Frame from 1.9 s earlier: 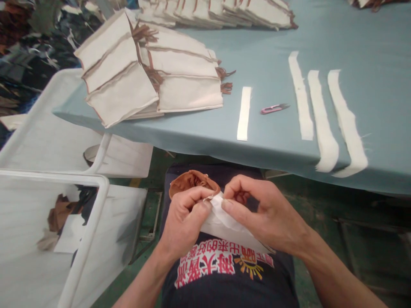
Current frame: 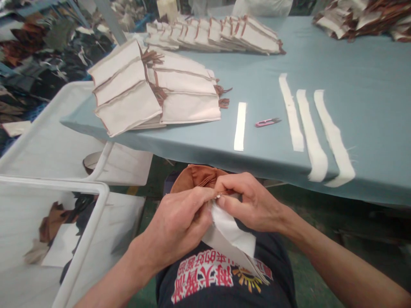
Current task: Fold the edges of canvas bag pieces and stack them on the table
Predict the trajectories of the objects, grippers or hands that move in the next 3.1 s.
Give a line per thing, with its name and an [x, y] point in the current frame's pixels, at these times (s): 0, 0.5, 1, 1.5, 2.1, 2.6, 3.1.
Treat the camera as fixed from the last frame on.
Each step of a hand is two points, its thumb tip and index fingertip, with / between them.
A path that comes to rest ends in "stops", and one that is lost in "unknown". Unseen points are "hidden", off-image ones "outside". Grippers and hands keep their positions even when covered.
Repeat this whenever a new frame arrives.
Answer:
cream canvas bag piece with brown lining and white strip: [220, 218] [221, 227] [216, 231] [223, 237] [225, 244] [215, 248] [189, 232]
left hand: [205, 203]/[217, 200] [205, 219]/[222, 214] [212, 227]/[184, 235] [228, 212]/[197, 235] [225, 226]/[195, 233] [201, 251]/[171, 274] [155, 205]/[135, 232]
right hand: [221, 200]/[227, 206] [222, 213]/[228, 217] [229, 224]/[230, 236] [225, 221]/[237, 237] [228, 220]/[236, 234] [233, 228]/[233, 217] [220, 198]/[216, 207]

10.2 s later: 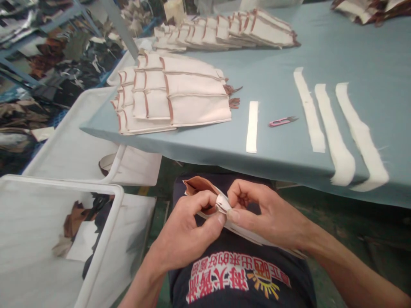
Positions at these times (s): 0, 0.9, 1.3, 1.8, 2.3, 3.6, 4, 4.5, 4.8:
cream canvas bag piece with brown lining: [234, 218] [237, 227] [224, 232] [223, 232] [227, 237] [214, 246] [211, 254] [215, 250] [221, 251]
left hand: [221, 215]/[225, 222] [231, 210]/[227, 222] [216, 204]/[208, 227] [209, 202]/[210, 225] [211, 197]/[206, 223] [200, 210]/[200, 225] [194, 223]/[205, 219] [200, 217]/[202, 224] [203, 223]/[215, 212]
right hand: [225, 211]/[232, 212] [230, 208]/[238, 216] [221, 217]/[224, 223] [211, 213]/[212, 193] [215, 216]/[210, 212] [188, 211]/[214, 219] [196, 202]/[226, 225] [207, 205]/[238, 219] [207, 202]/[229, 220]

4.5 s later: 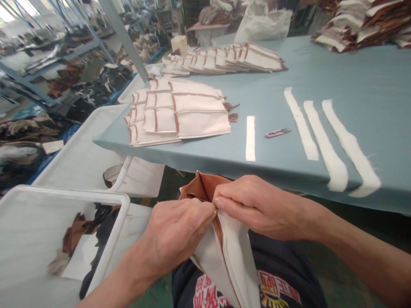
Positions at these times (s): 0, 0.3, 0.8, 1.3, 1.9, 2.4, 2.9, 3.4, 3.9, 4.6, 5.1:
cream canvas bag piece with brown lining: [223, 241] [228, 242] [227, 237] [221, 243] [236, 251] [248, 257] [265, 254] [255, 237] [238, 233] [217, 226] [222, 232]
left hand: [209, 213]/[210, 220] [211, 220]/[222, 210] [215, 222]/[224, 221] [208, 226]/[216, 231] [218, 212]/[222, 234] [234, 226]/[240, 228] [238, 209]/[242, 217] [241, 210]/[240, 220] [224, 208]/[225, 219] [205, 203]/[199, 211] [203, 201]/[208, 206]
right hand: [214, 203]/[241, 214] [215, 196]/[233, 217] [225, 210]/[237, 226] [243, 226]/[262, 245] [276, 191]/[290, 208] [269, 181]/[275, 196] [273, 187]/[268, 197] [246, 209]/[248, 212] [240, 198]/[241, 213] [219, 201]/[222, 202] [221, 200]/[223, 204]

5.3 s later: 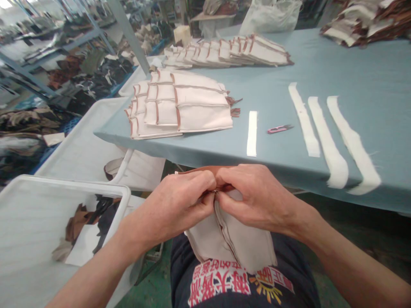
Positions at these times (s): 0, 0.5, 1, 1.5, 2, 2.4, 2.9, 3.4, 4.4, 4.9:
cream canvas bag piece with brown lining: [226, 221] [239, 220] [236, 217] [230, 214] [226, 224] [230, 216] [238, 222] [229, 218] [211, 214] [215, 219]
left hand: [206, 192]/[207, 201] [216, 198]/[226, 201] [218, 200]/[217, 198] [219, 197]/[212, 209] [222, 212]/[224, 224] [228, 210]/[216, 221] [210, 183]/[210, 213] [223, 204]/[225, 204] [219, 201]/[215, 212] [223, 200]/[218, 212]
right hand: [223, 192]/[218, 196] [240, 204]/[247, 208] [236, 199]/[235, 208] [227, 196]/[230, 208] [230, 208]/[234, 220] [221, 204]/[249, 220] [257, 187]/[271, 205] [240, 176]/[247, 188] [225, 196]/[224, 201] [233, 201]/[229, 205]

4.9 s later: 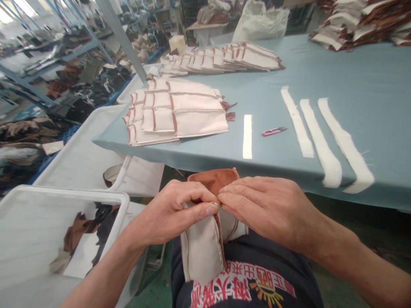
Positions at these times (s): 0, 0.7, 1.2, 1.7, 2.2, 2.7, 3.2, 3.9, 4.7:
cream canvas bag piece with brown lining: [209, 224] [217, 215] [228, 225] [219, 228] [203, 232] [201, 240] [212, 238] [221, 227] [223, 224]
left hand: [217, 205]/[213, 217] [212, 197]/[215, 205] [215, 188]/[218, 194] [213, 207]/[219, 206] [197, 209]/[208, 206] [191, 216]/[204, 214] [213, 207]/[210, 216] [223, 201]/[215, 212] [215, 186]/[209, 208]
right hand: [225, 205]/[224, 209] [230, 190]/[230, 202] [232, 193]/[240, 198] [219, 192]/[230, 205] [201, 195]/[228, 206] [217, 210]/[226, 222] [231, 201]/[232, 218] [236, 199]/[242, 213] [243, 180]/[242, 192]

